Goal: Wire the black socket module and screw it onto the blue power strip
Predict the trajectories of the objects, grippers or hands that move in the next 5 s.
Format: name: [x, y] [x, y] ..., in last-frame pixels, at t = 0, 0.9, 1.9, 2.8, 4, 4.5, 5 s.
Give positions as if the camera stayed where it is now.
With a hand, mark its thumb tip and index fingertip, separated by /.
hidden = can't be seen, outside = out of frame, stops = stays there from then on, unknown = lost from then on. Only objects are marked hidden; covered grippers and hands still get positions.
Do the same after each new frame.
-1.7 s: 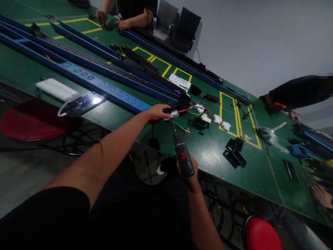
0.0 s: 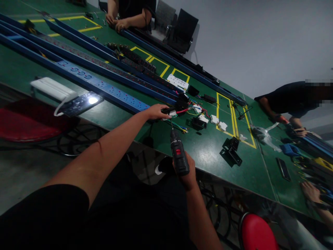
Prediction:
black cordless drill: [178, 153] [218, 171] [216, 153] [222, 161] stops
black socket module: [198, 123] [198, 123] [198, 123] [199, 124] [196, 145] stops
small black block with colored wires: [171, 112] [172, 129] [172, 126] [169, 128] [171, 127] [174, 129] [175, 131]
left hand: [170, 118]/[171, 111] [172, 135]/[175, 125] [167, 129]/[169, 119] [163, 130]/[166, 122] [175, 118]/[167, 119] [184, 134]/[188, 127] [189, 135]/[191, 135]
right hand: [175, 160]/[177, 160] [217, 183]/[219, 172] [220, 166]/[222, 154] [202, 128]/[204, 120] [202, 152]/[205, 140] [201, 148]/[204, 138] [202, 147]/[206, 138]

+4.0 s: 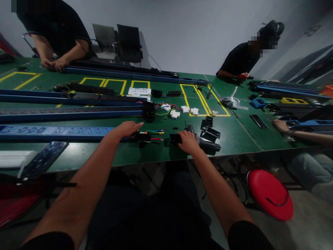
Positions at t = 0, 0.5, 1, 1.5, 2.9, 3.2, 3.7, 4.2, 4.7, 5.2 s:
black socket module: [175, 140] [174, 138] [175, 137] [174, 137] [168, 135] stops
small black block with colored wires: [143, 137] [149, 136] [150, 138] [148, 136] [146, 140] stops
left hand: [142, 127]/[137, 132] [159, 136]/[161, 128] [164, 134]/[166, 134] [163, 126]/[162, 125] [160, 134]/[160, 133] stops
right hand: [180, 144]/[178, 133] [177, 141]/[177, 131] [178, 140]/[177, 131] [178, 140]/[178, 131] [177, 138]/[169, 129] [177, 137]/[170, 128] [177, 137]/[170, 128] stops

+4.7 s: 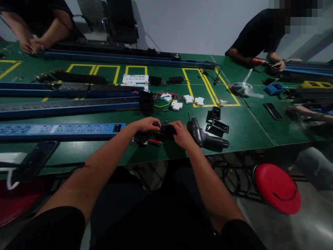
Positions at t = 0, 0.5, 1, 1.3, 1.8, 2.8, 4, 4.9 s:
black cordless drill: [204, 138] [204, 138] [204, 138] [204, 138] [198, 135] [220, 157] [220, 163] [221, 150]
small black block with colored wires: [143, 138] [144, 138] [143, 138] [143, 136] [134, 131] stops
small screw: hidden hidden hidden hidden hidden [168, 135] [161, 144] hidden
left hand: [160, 130]/[160, 128] [158, 130]/[160, 129] [157, 129]/[159, 130] [156, 128]/[159, 129] [164, 122]/[165, 121] [163, 132]/[166, 131] [157, 143]/[160, 142] [154, 135]/[155, 125]
right hand: [177, 135]/[169, 124] [177, 136]/[169, 123] [177, 134]/[167, 122] [177, 135]/[170, 120] [209, 143]/[205, 130] [212, 169]/[212, 167] [212, 177]/[214, 171] [214, 163]/[212, 158]

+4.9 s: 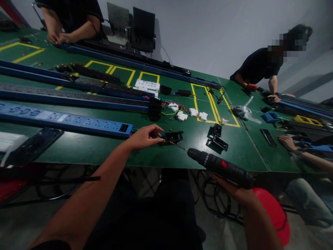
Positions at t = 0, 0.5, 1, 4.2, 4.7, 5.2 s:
black cordless drill: [221, 167] [207, 131] [199, 128] hidden hidden [175, 117]
left hand: [162, 141]/[164, 132] [170, 139]/[167, 130] stops
right hand: [216, 178]/[213, 173] [208, 141]/[207, 140] [203, 135]/[205, 133] unknown

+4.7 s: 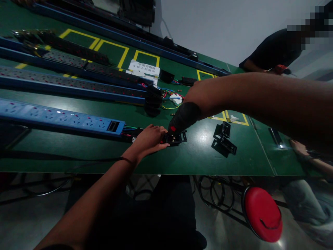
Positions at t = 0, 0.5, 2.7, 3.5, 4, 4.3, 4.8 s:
black cordless drill: hidden [182, 119] [181, 119] [222, 152] [203, 149] [205, 151] [212, 158]
left hand: [169, 144]/[166, 135] [170, 144]/[165, 135] [168, 146]/[163, 136] [163, 146]/[165, 136] [163, 146]/[164, 145] [162, 146]/[163, 145] [164, 142]/[162, 143]

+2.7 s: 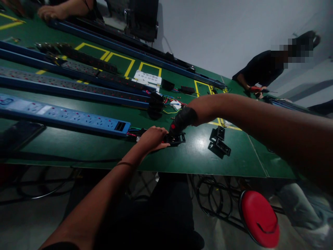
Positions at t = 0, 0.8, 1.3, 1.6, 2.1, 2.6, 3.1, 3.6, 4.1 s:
black cordless drill: [181, 122] [217, 153] [201, 152] [203, 152] [208, 158] stops
left hand: [169, 144]/[164, 136] [164, 145]/[166, 136] [164, 145]/[165, 145] [164, 144]/[164, 145] [165, 142]/[163, 142] [165, 140]/[163, 140] [165, 140]/[162, 140] [166, 137]/[162, 139] [163, 137]/[162, 137]
right hand: [187, 117]/[188, 115] [224, 163]/[220, 151] [210, 165]/[209, 150] [201, 155]/[202, 138] [178, 144]/[176, 134] stops

